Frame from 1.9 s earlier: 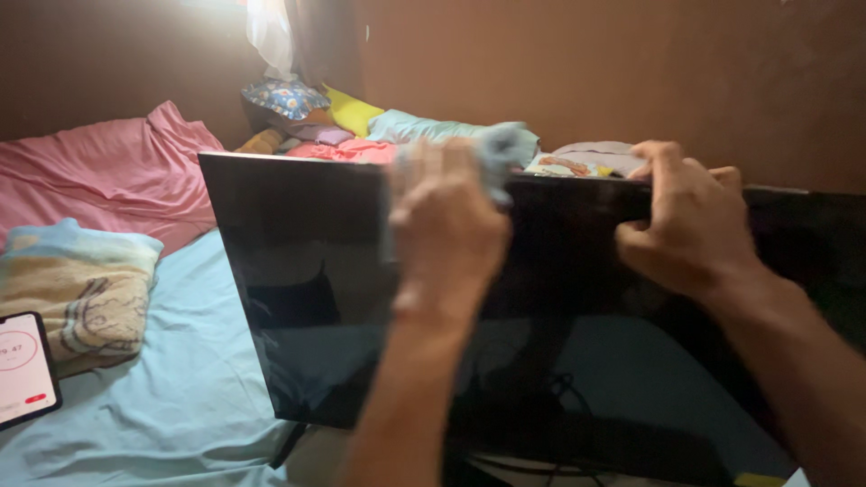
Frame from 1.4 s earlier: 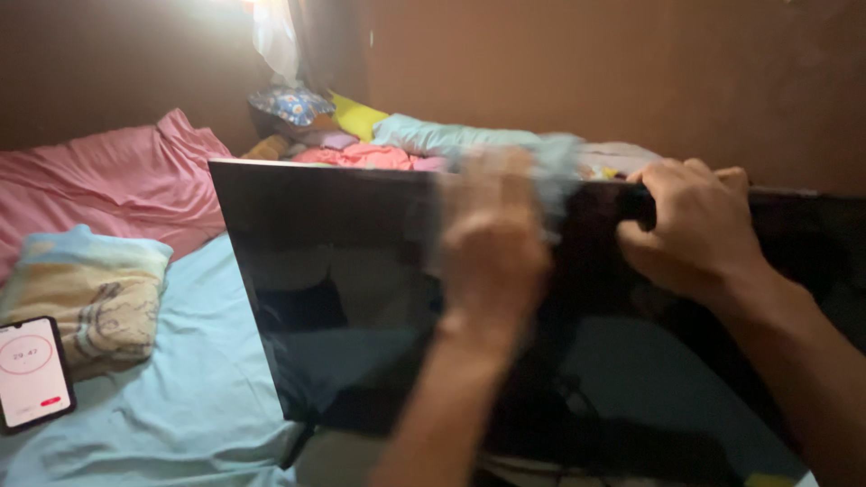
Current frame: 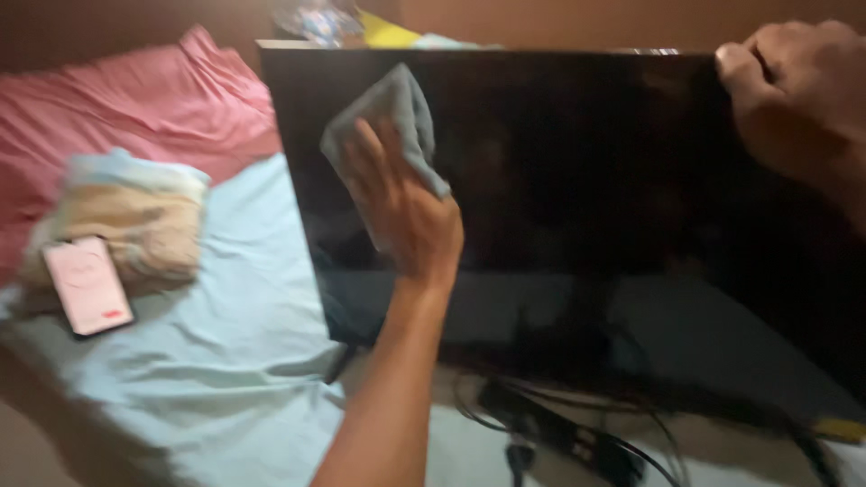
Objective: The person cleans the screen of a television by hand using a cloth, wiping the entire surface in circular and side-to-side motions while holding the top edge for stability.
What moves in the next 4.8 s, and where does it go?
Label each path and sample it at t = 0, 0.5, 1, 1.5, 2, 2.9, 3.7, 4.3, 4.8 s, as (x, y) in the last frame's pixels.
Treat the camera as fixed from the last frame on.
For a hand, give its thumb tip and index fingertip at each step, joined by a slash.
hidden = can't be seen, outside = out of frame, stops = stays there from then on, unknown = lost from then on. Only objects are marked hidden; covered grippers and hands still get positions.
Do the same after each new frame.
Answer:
gray-blue cleaning cloth: (384, 146) (484, 163) (531, 179) (496, 173) (415, 139) (445, 121) (341, 99) (347, 102) (275, 88)
left hand: (422, 168)/(400, 115) (504, 181)/(490, 127) (549, 199)/(555, 141) (515, 189)/(516, 135) (447, 153)/(430, 94) (460, 121)/(455, 66) (365, 63)/(368, 52) (386, 77)/(394, 50) (299, 82)/(291, 22)
right hand: (734, 48)/(749, 74) (610, 88)/(647, 83) (614, 71)/(656, 90) (615, 62)/(636, 85) (622, 69)/(644, 111) (549, 96)/(570, 127) (558, 135)/(571, 112) (563, 140)/(585, 118) (555, 145)/(582, 104)

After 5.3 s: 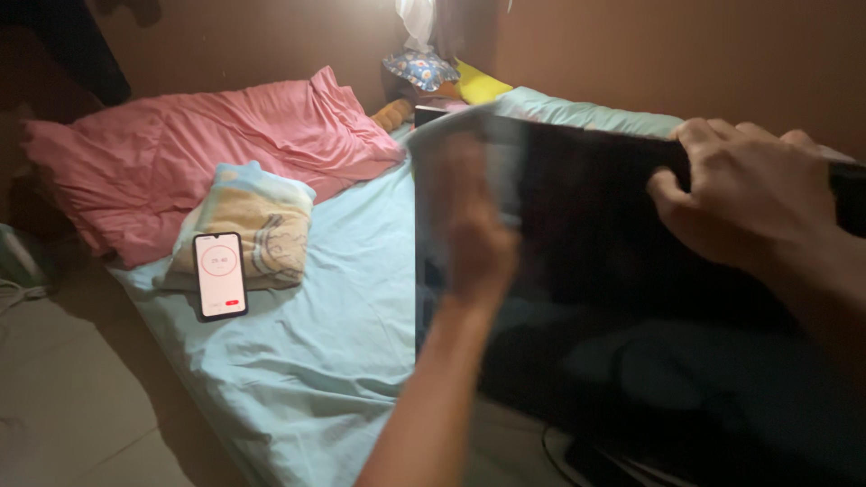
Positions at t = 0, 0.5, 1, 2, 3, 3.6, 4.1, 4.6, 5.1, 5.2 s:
gray-blue cleaning cloth: (467, 169) (494, 206) (555, 249) (557, 279) (450, 222) (442, 206) (434, 194) (452, 251) (469, 280) (471, 245)
left hand: (482, 197)/(476, 143) (509, 224)/(509, 178) (566, 275)/(587, 232) (577, 309)/(592, 263) (480, 236)/(466, 196) (464, 227)/(457, 182) (456, 220)/(452, 165) (477, 269)/(473, 221) (488, 301)/(499, 253) (490, 278)/(502, 228)
right hand: (662, 181)/(698, 134) (650, 162)/(682, 118) (646, 162)/(673, 118) (665, 211)/(685, 106) (675, 211)/(692, 94) (683, 208)/(698, 98) (687, 208)/(706, 98) (688, 210)/(707, 100) (683, 215)/(698, 104) (680, 211)/(700, 101)

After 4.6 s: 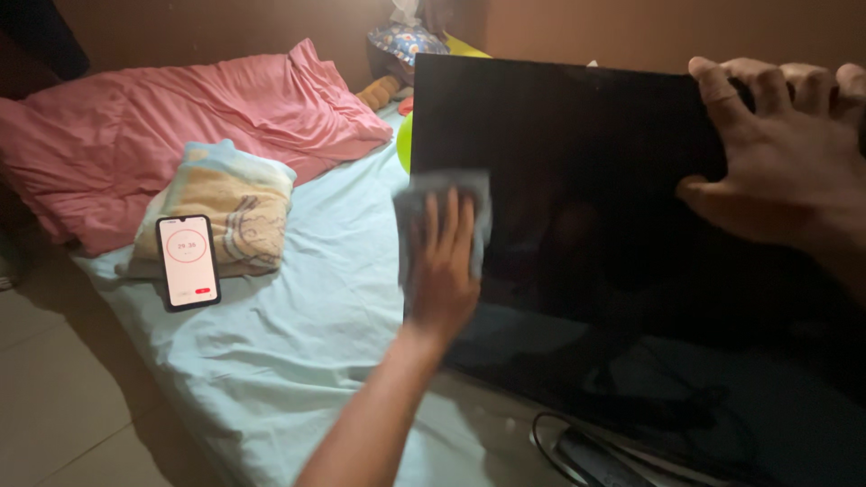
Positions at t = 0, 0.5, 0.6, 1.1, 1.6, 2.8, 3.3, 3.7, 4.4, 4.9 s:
gray-blue cleaning cloth: (442, 233) (460, 264) (463, 226) (474, 266) (523, 265) (582, 257) (575, 214) (567, 205) (636, 195) (651, 200)
left hand: (469, 252)/(465, 201) (480, 286)/(492, 235) (483, 262)/(495, 208) (496, 296)/(517, 258) (545, 287)/(566, 249) (600, 289)/(635, 259) (603, 246)/(632, 201) (588, 235)/(617, 190) (672, 217)/(694, 169) (682, 228)/(710, 183)
right hand: (692, 188)/(714, 68) (686, 194)/(705, 72) (683, 189)/(708, 67) (687, 189)/(710, 59) (690, 189)/(713, 60) (680, 188)/(708, 55) (679, 187)/(705, 56) (715, 171)/(719, 67) outside outside

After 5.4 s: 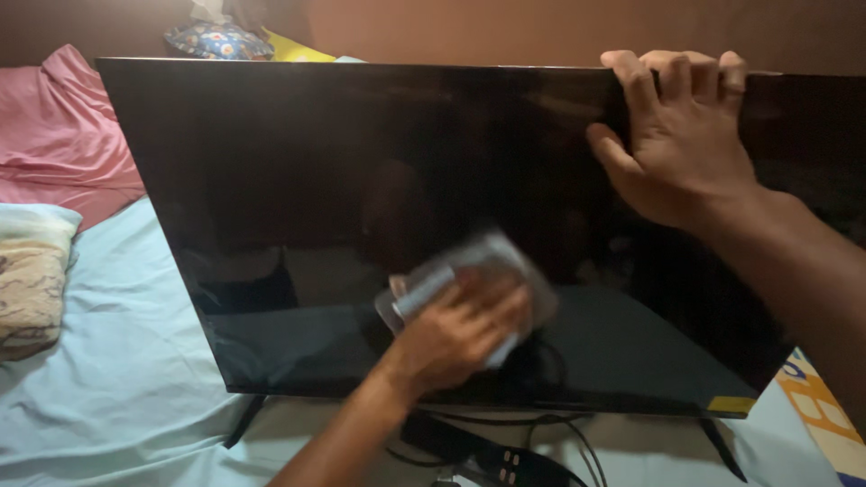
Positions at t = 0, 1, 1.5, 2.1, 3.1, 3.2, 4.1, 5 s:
gray-blue cleaning cloth: (468, 298) (505, 203) (530, 243) (564, 257) (620, 251) (615, 250) (656, 254) (725, 218)
left hand: (500, 332)/(523, 318) (539, 239)/(568, 198) (556, 277)/(582, 246) (596, 282)/(625, 245) (662, 284)/(691, 250) (656, 292)/(689, 255) (603, 76)/(547, 97) (606, 80)/(554, 107)
right hand: (596, 140)/(618, 57) (592, 139)/(618, 57) (590, 148)/(625, 62) (613, 144)/(636, 64) (770, 149)/(820, 99) (743, 221)/(764, 220) (685, 242)/(697, 217) (651, 263)/(707, 203)

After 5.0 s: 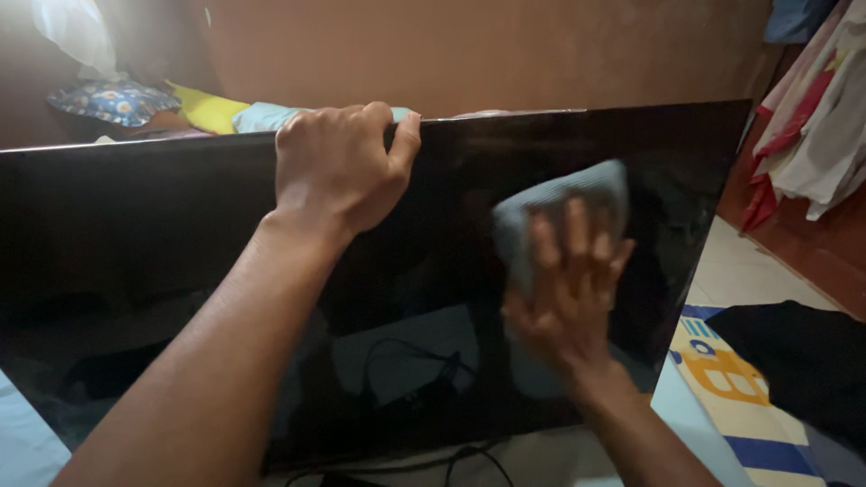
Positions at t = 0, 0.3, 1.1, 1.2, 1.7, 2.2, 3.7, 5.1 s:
gray-blue cleaning cloth: (562, 230) (480, 309) (538, 272) (608, 237) (537, 317) (635, 322) (645, 210) (497, 216)
left hand: (412, 118)/(382, 145) (412, 116)/(375, 139) (402, 111)/(366, 134) (402, 111)/(366, 134) (404, 113)/(367, 137) (403, 114)/(369, 126) (439, 113)/(393, 127) (445, 116)/(401, 139)
right hand: (513, 279)/(539, 219) (458, 344)/(443, 312) (510, 310)/(501, 277) (561, 285)/(588, 222) (516, 346)/(500, 321) (590, 360)/(624, 308) (590, 252)/(638, 176) (474, 265)/(453, 216)

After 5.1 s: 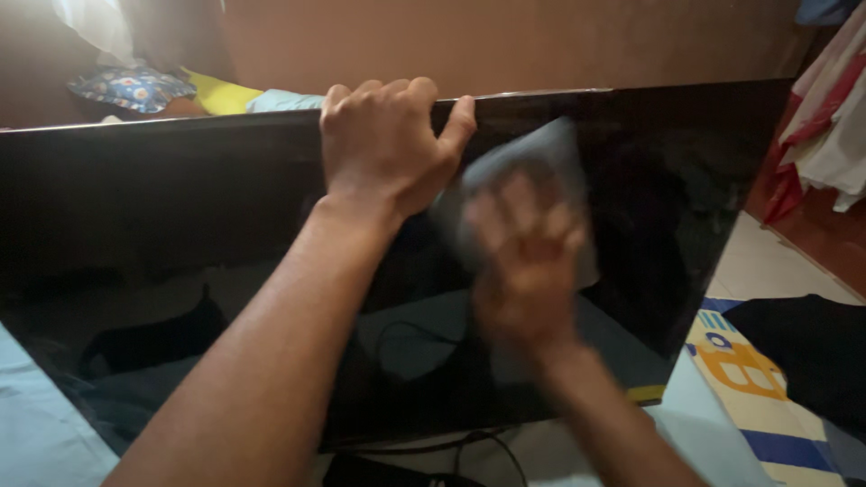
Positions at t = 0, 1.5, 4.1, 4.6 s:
gray-blue cleaning cloth: (521, 203) (517, 360) (660, 262) (642, 314)
right hand: (496, 253)/(475, 202) (506, 391)/(474, 378) (628, 318)/(658, 243) (617, 361)/(639, 295)

